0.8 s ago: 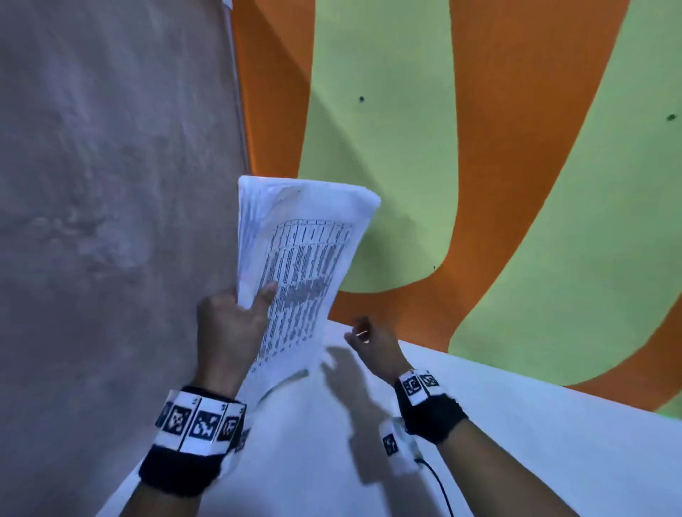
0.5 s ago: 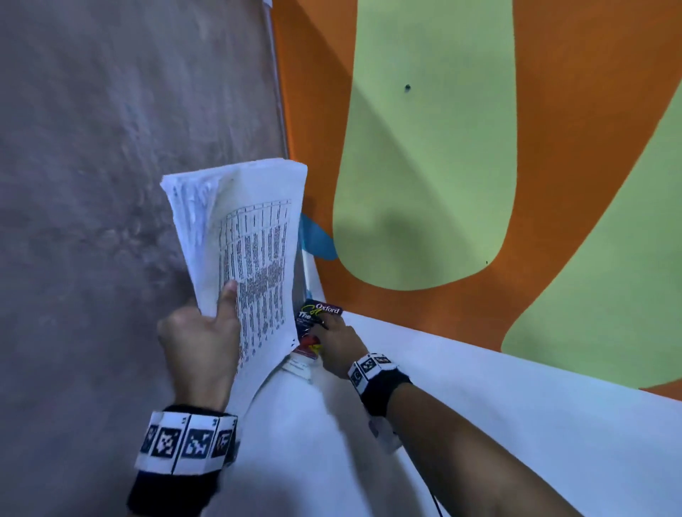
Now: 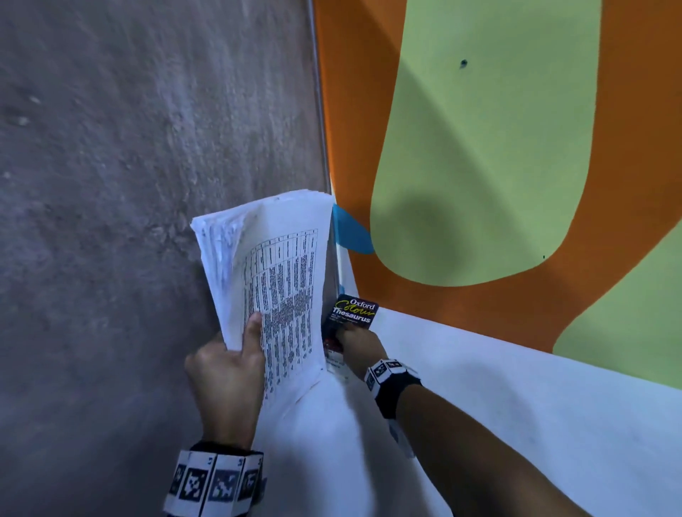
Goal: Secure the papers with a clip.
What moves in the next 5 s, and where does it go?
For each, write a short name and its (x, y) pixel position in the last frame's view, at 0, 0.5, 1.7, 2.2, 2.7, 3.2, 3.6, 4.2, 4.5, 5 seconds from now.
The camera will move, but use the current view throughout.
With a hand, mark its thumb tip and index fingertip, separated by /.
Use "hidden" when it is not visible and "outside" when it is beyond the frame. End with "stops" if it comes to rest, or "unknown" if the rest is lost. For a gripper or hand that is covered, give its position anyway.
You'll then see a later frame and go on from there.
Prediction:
stack of printed papers: (273, 298) (365, 306) (669, 393) (677, 391) outside outside outside outside outside outside
black binder clip: (331, 329) (472, 353) outside outside outside outside outside outside outside outside
left hand: (260, 313)/(253, 363) (346, 312)/(324, 357) (645, 387)/(585, 375) (656, 326)/(601, 307) (640, 327)/(615, 307) outside/(619, 330) outside outside outside outside/(657, 361)
right hand: (347, 342)/(341, 336) (484, 359)/(476, 350) outside outside outside outside outside outside outside outside

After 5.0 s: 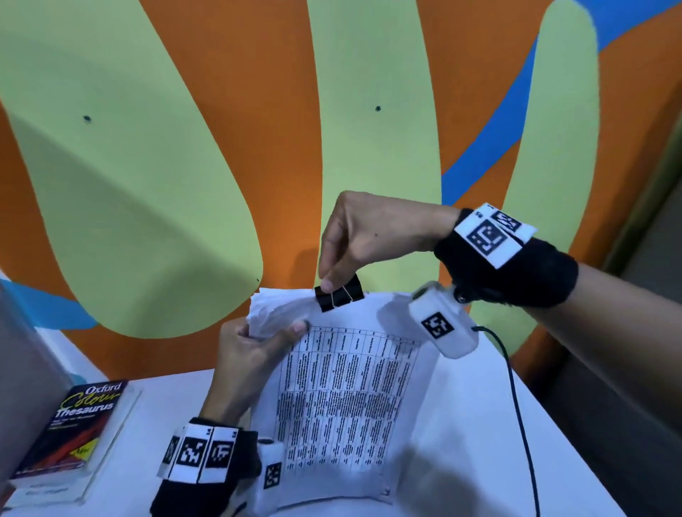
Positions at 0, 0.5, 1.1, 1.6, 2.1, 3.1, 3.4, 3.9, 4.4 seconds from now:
stack of printed papers: (341, 394) (327, 387) (328, 396) (331, 410) (325, 403) (324, 368) (330, 436) (327, 464) (322, 441)
black binder clip: (339, 294) (327, 297) (326, 304) (329, 325) (318, 303) (313, 284) (314, 326) (309, 373) (307, 362)
left hand: (306, 323)/(287, 348) (288, 324)/(285, 323) (291, 328)/(278, 343) (293, 339)/(285, 346) (283, 336)/(268, 362) (304, 398)/(291, 389) (303, 428)/(287, 425) outside/(263, 484) (263, 493)/(275, 452)
right hand: (319, 286)/(321, 279) (329, 291)/(316, 263) (322, 347)/(302, 265) (313, 373)/(349, 351) (364, 323)/(372, 303) (373, 389)/(378, 372) (383, 425)/(387, 417) (404, 496)/(405, 479) (391, 462)/(387, 453)

